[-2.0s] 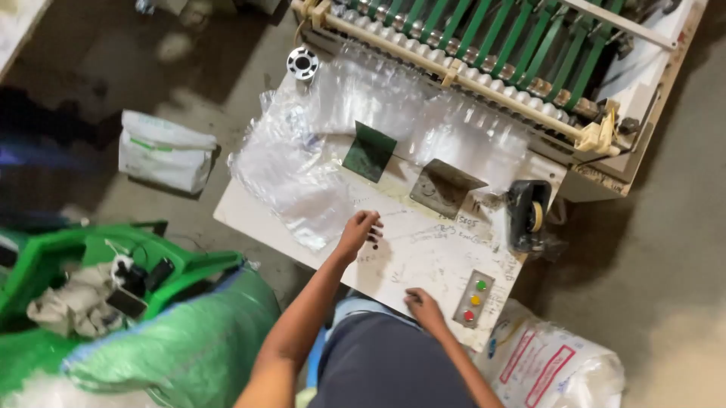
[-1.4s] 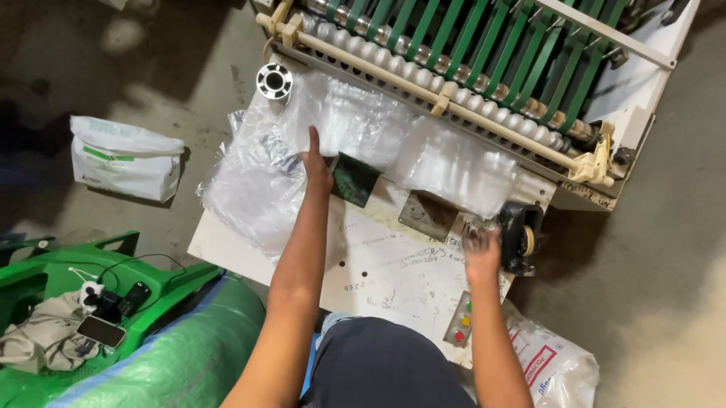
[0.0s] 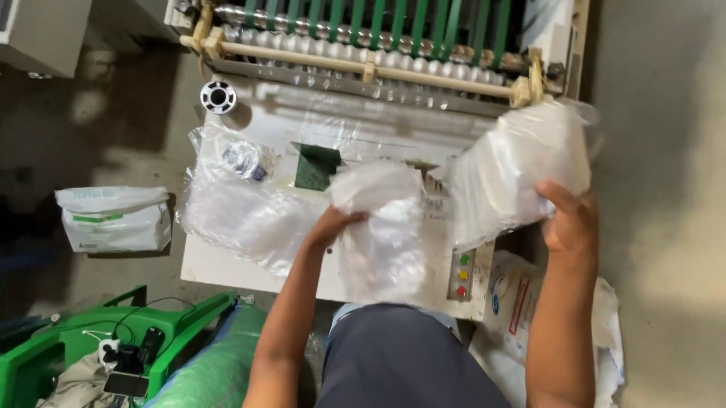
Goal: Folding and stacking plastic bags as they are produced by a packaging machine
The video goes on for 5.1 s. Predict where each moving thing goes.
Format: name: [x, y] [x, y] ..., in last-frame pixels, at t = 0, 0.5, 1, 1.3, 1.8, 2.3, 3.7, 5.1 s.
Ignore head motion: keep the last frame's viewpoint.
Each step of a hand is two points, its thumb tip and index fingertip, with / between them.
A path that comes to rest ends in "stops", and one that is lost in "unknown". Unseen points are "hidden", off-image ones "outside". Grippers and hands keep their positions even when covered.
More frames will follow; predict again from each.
stack of clear plastic bags: [520, 172] [424, 318] [418, 317] [436, 279] [407, 286] [413, 275] [398, 259] [416, 332]
stack of clear plastic bags: [380, 230] [366, 215] [366, 215] [366, 215] [366, 215] [366, 215] [366, 215] [412, 304]
left hand: [367, 216]/[363, 195] [387, 332]/[389, 268] [397, 321]/[389, 295] [395, 265]/[369, 245] [409, 254]/[406, 253] [289, 230]/[287, 242] [432, 264]/[429, 258] [387, 278]/[386, 285]
right hand: [541, 184]/[554, 155] [451, 337]/[439, 323] [417, 296]/[411, 297] [422, 266]/[431, 272] [399, 274]/[404, 251] [412, 260]/[425, 247] [419, 254]/[406, 252] [433, 310]/[423, 298]

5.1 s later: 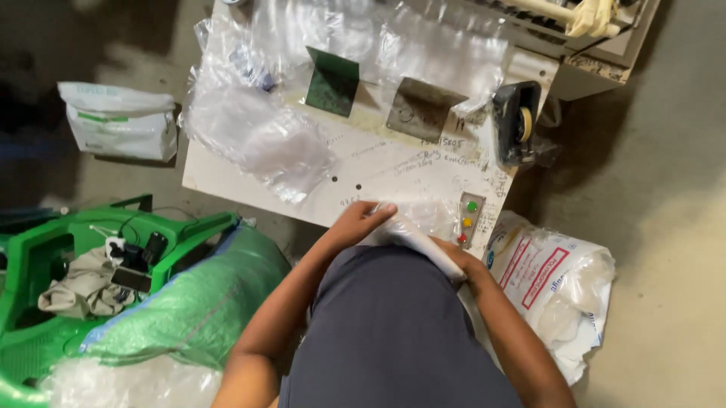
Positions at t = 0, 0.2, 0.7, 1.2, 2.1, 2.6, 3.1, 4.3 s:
stack of clear plastic bags: [414, 240] [406, 228] [400, 180] [465, 166] [404, 206] [389, 227] [418, 207] [378, 185]
left hand: [393, 210]/[390, 218] [390, 231]/[373, 211] [395, 169]/[386, 167] [386, 216]/[388, 219] [394, 216]/[393, 189] [372, 230]/[370, 206] [316, 169]/[303, 173] [427, 207]/[423, 206]
right hand: [434, 251]/[425, 240] [443, 209]/[404, 208] [411, 200]/[424, 187] [464, 195]/[475, 188] [407, 204]/[442, 193] [401, 235]/[411, 213] [428, 219]/[448, 208] [411, 217]/[419, 209]

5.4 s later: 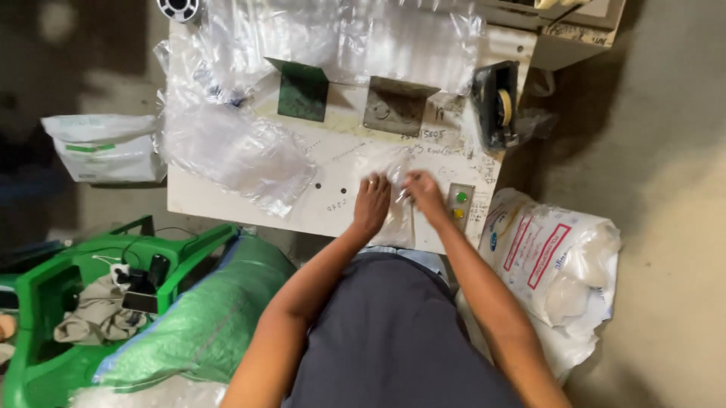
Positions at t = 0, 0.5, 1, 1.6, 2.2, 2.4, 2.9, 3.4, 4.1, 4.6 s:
stack of clear plastic bags: [388, 198] [394, 216] [392, 220] [394, 216] [385, 164] [382, 164] [384, 168] [397, 210] [387, 206] [348, 141]
left hand: [387, 196]/[388, 183] [388, 202]/[385, 194] [391, 203]/[396, 185] [392, 201]/[384, 189] [391, 177]/[390, 179] [388, 181]/[387, 182] [400, 192]/[398, 196] [388, 200]/[386, 186] [378, 184]/[365, 161] [333, 133]/[324, 127]
right hand: [408, 178]/[409, 175] [396, 212]/[404, 172] [396, 211]/[404, 183] [402, 201]/[405, 197] [510, 127]/[512, 138] [505, 158]/[513, 166] [420, 187]/[417, 195] [413, 209]/[411, 219] [400, 203]/[409, 202] [390, 188]/[388, 198]

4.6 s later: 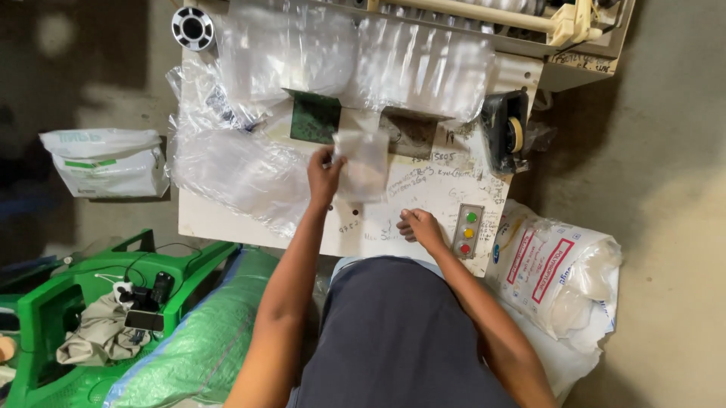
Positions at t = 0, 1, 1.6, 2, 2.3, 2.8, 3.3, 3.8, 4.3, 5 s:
stack of clear plastic bags: [361, 164] [351, 148] [351, 148] [351, 148] [351, 148] [351, 148] [351, 148] [351, 148] [351, 148] hidden
stack of clear plastic bags: [423, 68] [423, 68] [423, 68] [423, 68] [423, 68] [423, 68] [423, 68] [423, 71] [551, 108] [454, 225]
stack of clear plastic bags: [289, 51] [289, 51] [289, 51] [289, 51] [289, 57] [296, 60] [296, 60] [289, 56] [258, 77] [388, 189]
left hand: [346, 157]/[336, 150] [392, 228]/[388, 220] [357, 195]/[352, 191] [234, 30]/[227, 9] [249, 55]/[254, 58] [231, 105]/[269, 106] [222, 55]/[253, 67] [263, 33]/[264, 79] [260, 105]/[262, 105] [388, 222]/[354, 166]
right hand: [402, 211]/[400, 219] [418, 221]/[414, 232] [425, 230]/[422, 242] [361, 105]/[357, 104] [333, 79]/[337, 74] [405, 183]/[402, 185] [486, 88]/[471, 90] [456, 69]/[459, 96] [547, 106]/[575, 129] [469, 270]/[486, 256]

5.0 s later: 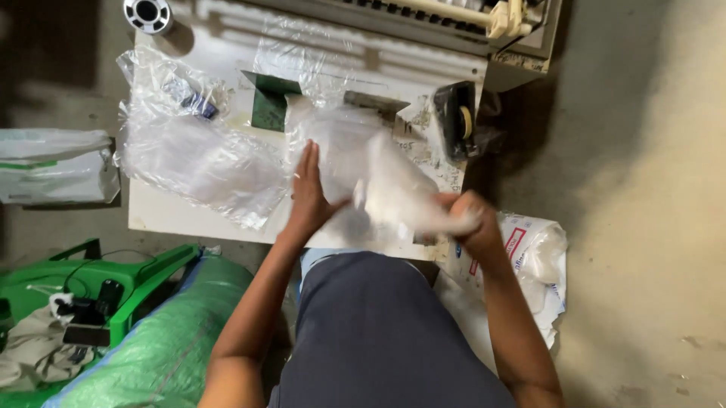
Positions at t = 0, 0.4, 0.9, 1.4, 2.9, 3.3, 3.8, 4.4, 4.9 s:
stack of clear plastic bags: [411, 193] [410, 253] [395, 219] [370, 211] [372, 217] [379, 208] [379, 243] stops
stack of clear plastic bags: [335, 153] [335, 153] [335, 153] [335, 153] [335, 153] [335, 153] [346, 158] [383, 224] [388, 264]
left hand: [350, 202]/[315, 145] [390, 237]/[381, 243] [366, 211]/[346, 190] [380, 196]/[372, 196] [350, 183]/[352, 181] [380, 198]/[378, 197] [355, 172]/[303, 150] [349, 249]/[343, 244] [368, 280]/[354, 215]
right hand: [426, 233]/[440, 220] [407, 241]/[395, 224] [398, 213]/[402, 215] [366, 220]/[373, 195] [372, 217]/[375, 204] [395, 214]/[388, 197] [402, 198]/[405, 182] [412, 231]/[420, 230] [401, 241]/[392, 235]

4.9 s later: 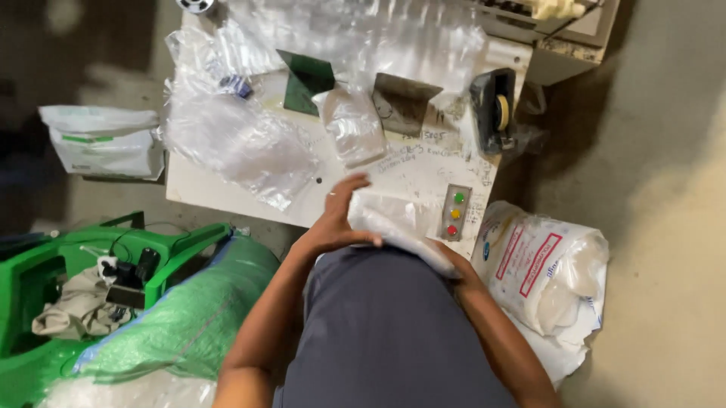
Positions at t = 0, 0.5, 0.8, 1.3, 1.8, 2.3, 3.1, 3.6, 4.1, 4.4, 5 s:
stack of clear plastic bags: [403, 236] [404, 144] [386, 164] [417, 145] [431, 138] [408, 154] [385, 199] [390, 206] [371, 195] [409, 176] [397, 186]
left hand: [381, 250]/[371, 185] [384, 167]/[344, 152] [381, 152]/[378, 149] [381, 166]/[377, 161] [374, 157]/[380, 159] [390, 158]/[400, 158] [374, 199]/[371, 173] [377, 210]/[372, 178] [359, 201]/[347, 178] [292, 156]/[288, 159] [294, 154]/[295, 159]
right hand: [421, 218]/[413, 212] [407, 186]/[423, 172] [436, 175]/[410, 163] [439, 165]/[439, 166] [449, 154]/[463, 151] [401, 180]/[419, 165] [376, 200]/[391, 184] [406, 195]/[432, 195] [384, 206]/[396, 185] [420, 188]/[440, 174] [418, 189]/[440, 174]

